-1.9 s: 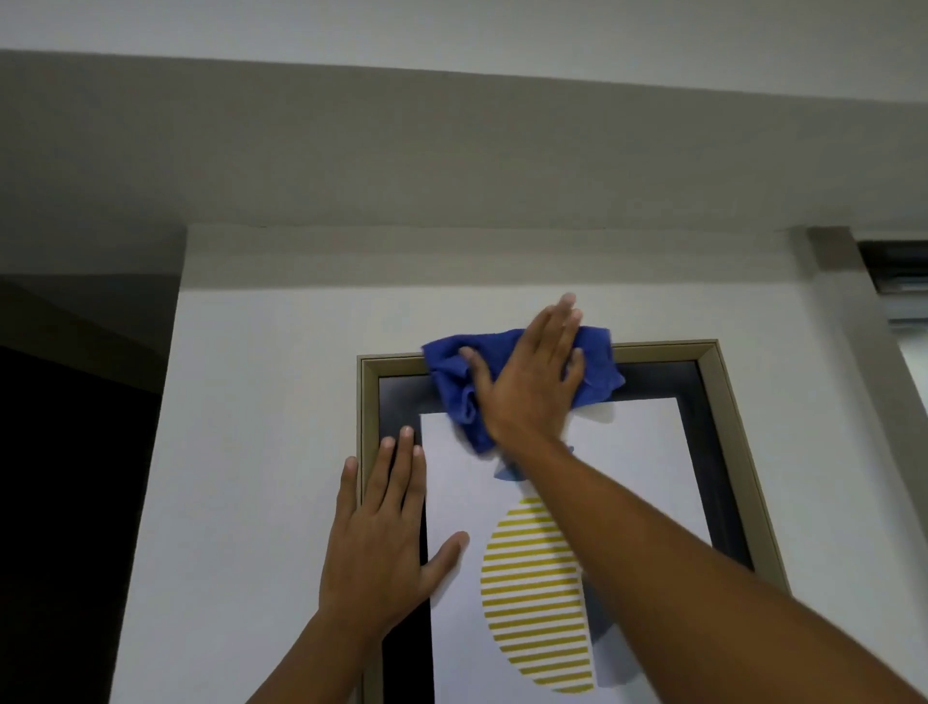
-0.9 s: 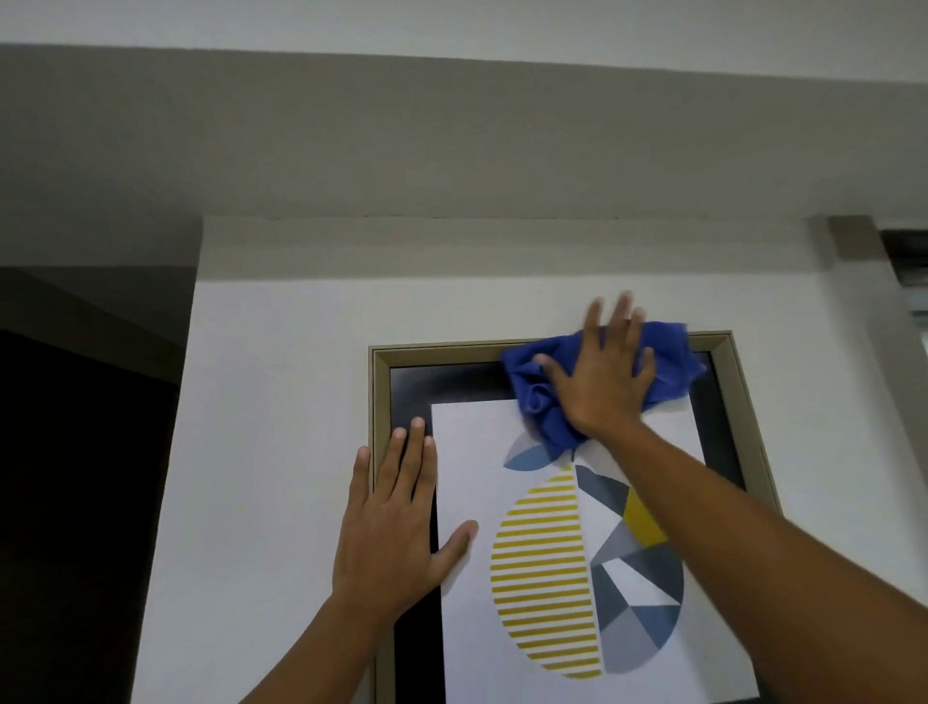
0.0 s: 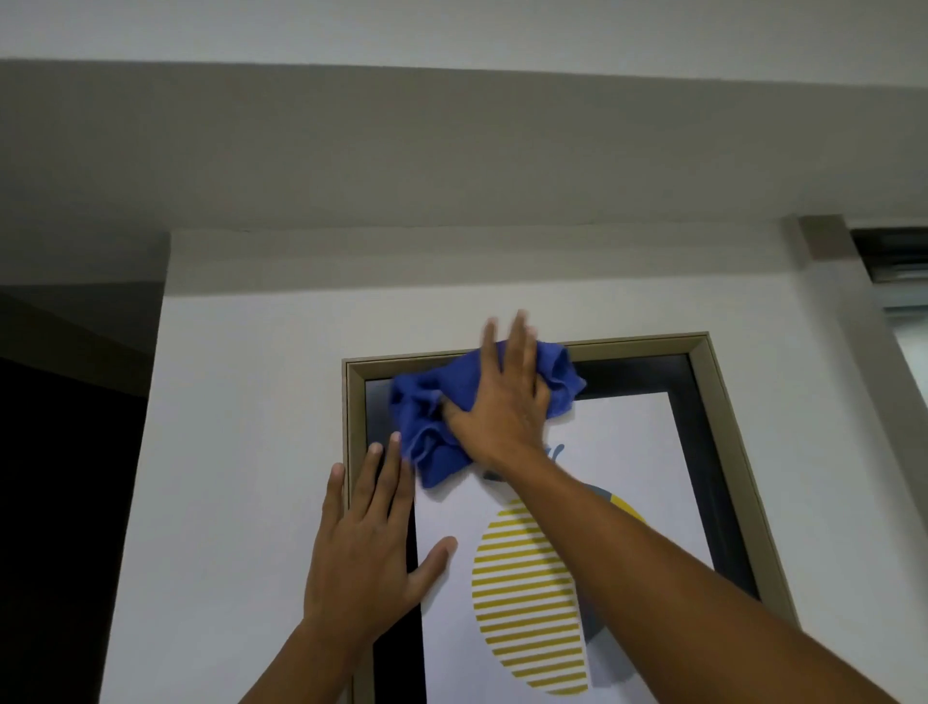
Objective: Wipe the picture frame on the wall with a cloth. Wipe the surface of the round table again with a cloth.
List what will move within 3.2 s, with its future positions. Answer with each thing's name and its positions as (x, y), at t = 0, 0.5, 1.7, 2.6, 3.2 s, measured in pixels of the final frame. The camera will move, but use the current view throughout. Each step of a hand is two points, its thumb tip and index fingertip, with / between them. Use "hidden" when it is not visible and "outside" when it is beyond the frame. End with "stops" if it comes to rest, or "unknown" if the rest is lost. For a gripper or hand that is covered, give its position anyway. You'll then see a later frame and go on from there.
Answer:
blue cloth: (481, 404) (651, 392) (430, 410) (882, 595) hidden
left hand: (449, 534)/(406, 459) (453, 533)/(406, 455) (448, 540)/(414, 470) outside/(845, 593) unknown
right hand: (437, 395)/(497, 317) (608, 383)/(659, 322) (368, 391)/(443, 328) (852, 560)/(880, 493) unknown

